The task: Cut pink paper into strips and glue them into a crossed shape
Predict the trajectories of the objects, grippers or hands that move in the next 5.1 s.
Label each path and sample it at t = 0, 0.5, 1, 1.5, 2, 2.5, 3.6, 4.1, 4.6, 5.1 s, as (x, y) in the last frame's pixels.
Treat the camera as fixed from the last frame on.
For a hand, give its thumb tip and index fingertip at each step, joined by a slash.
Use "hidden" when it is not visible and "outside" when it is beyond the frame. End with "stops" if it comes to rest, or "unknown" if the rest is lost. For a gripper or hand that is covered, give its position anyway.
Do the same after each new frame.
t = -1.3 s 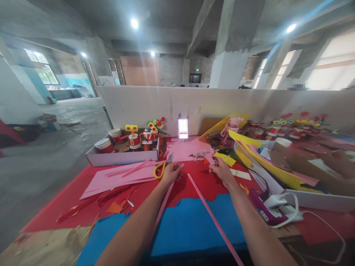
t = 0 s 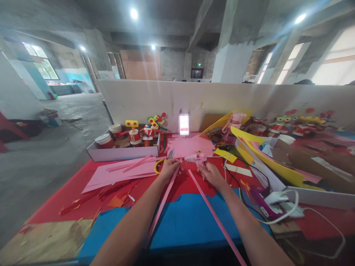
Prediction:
pink hot glue gun: (197, 158) (196, 158) (197, 159) (197, 158) (206, 157) (208, 163) (213, 161) stops
long pink paper strip: (164, 200) (164, 200) (164, 200) (165, 199) (163, 198) (164, 198) (167, 195) (170, 195) stops
long pink paper strip: (214, 213) (214, 213) (214, 213) (214, 213) (214, 213) (214, 213) hidden (217, 198) (216, 200) (215, 201)
left hand: (183, 162)/(179, 165) (183, 162)/(179, 165) (183, 162)/(180, 165) (184, 162)/(180, 165) (182, 160)/(179, 162) (182, 160)/(180, 162) (186, 161)/(182, 164) (190, 163)/(186, 166) stops
right hand: (197, 164)/(199, 169) (197, 164)/(198, 169) (197, 164)/(198, 168) (197, 164)/(199, 168) (202, 163)/(203, 168) (207, 162)/(212, 164) unknown

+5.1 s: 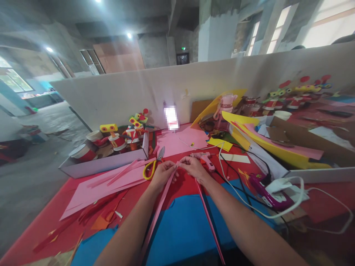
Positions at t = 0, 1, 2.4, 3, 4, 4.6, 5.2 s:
long pink paper strip: (160, 206) (169, 200) (173, 152) (162, 150) (174, 151) (164, 153) (169, 152)
long pink paper strip: (207, 213) (196, 177) (201, 147) (200, 149) (208, 150) (203, 150) (206, 152)
left hand: (180, 165)/(176, 168) (159, 155)/(156, 158) (174, 161)/(172, 166) (174, 162)/(169, 166) (179, 165)/(175, 169) (175, 162)/(170, 168) (178, 164)/(174, 169)
right hand: (176, 163)/(180, 165) (189, 148)/(185, 155) (172, 171)/(175, 174) (172, 168)/(175, 170) (177, 163)/(179, 165) (174, 167)/(176, 168) (174, 166)/(177, 167)

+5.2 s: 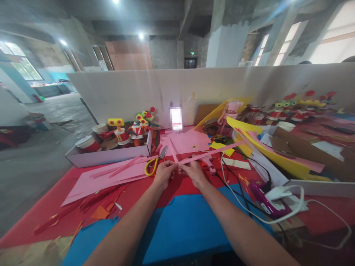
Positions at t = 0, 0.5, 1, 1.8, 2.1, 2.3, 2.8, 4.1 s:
long pink paper strip: (210, 153) (206, 150) (198, 152) (180, 208) (219, 201) (223, 170) (222, 161) (145, 169)

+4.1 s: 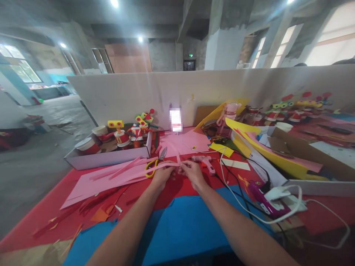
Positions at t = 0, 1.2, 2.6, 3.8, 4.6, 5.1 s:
long pink paper strip: (177, 151) (189, 152) (193, 152) (194, 156) (197, 158) (196, 158)
long pink paper strip: (145, 171) (156, 145) (164, 146) (170, 152) (162, 139) (174, 152)

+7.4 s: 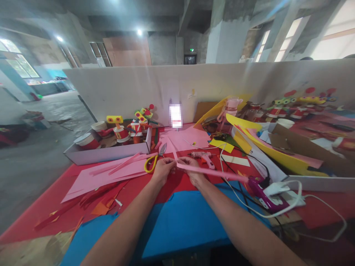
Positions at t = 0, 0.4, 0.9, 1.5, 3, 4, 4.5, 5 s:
long pink paper strip: (210, 171) (154, 193) (143, 170) (147, 137) (166, 134) (177, 135) (182, 135) (195, 137)
long pink paper strip: (172, 147) (176, 147) (180, 147) (185, 154) (188, 156) (197, 162) (146, 154) (147, 142)
left hand: (181, 161)/(177, 164) (181, 161)/(180, 163) (179, 160)/(177, 162) (177, 158)/(174, 165) (179, 160)/(175, 163) (180, 162)/(176, 165) (173, 152)/(173, 162) (180, 160)/(176, 164)

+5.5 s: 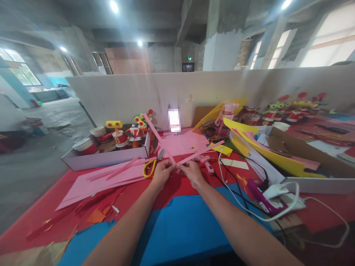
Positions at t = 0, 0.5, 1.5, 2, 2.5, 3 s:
long pink paper strip: (200, 153) (203, 149) (193, 139) (209, 152) (206, 147) (207, 153)
long pink paper strip: (159, 138) (158, 134) (146, 132) (162, 132) (158, 132) (166, 138)
left hand: (179, 164)/(173, 170) (176, 162)/(171, 169) (167, 156)/(163, 161) (178, 161)/(175, 166) (178, 162)/(174, 167) (178, 164)/(174, 168)
right hand: (175, 165)/(177, 166) (179, 159)/(179, 166) (203, 147)/(198, 146) (177, 163)/(178, 167) stops

